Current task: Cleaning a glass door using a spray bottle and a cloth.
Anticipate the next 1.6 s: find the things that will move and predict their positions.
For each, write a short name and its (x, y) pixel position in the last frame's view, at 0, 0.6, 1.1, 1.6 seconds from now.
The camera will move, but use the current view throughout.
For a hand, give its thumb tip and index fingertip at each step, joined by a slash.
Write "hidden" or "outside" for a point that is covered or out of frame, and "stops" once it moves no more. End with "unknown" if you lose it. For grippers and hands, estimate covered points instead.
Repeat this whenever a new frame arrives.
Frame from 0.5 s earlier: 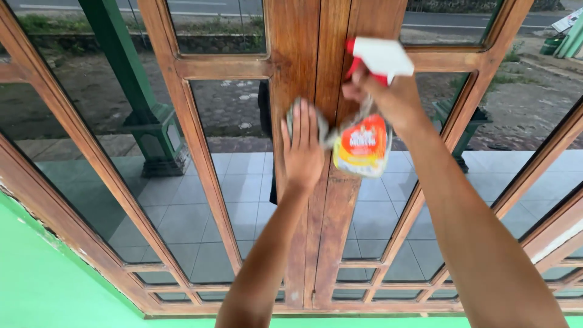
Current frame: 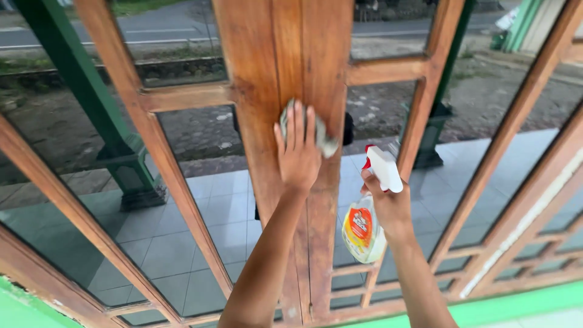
spray bottle with white and red trigger: (367, 214) (454, 206) (576, 166) (582, 176)
grey-green cleaning cloth: (305, 129) (317, 53) (370, 80) (545, 144)
left hand: (308, 141)/(305, 109) (336, 61)/(306, 28) (372, 86)/(362, 56) (549, 136)/(543, 116)
right hand: (366, 175)/(369, 166) (443, 180)/(446, 170) (568, 137)/(560, 132) outside/(563, 123)

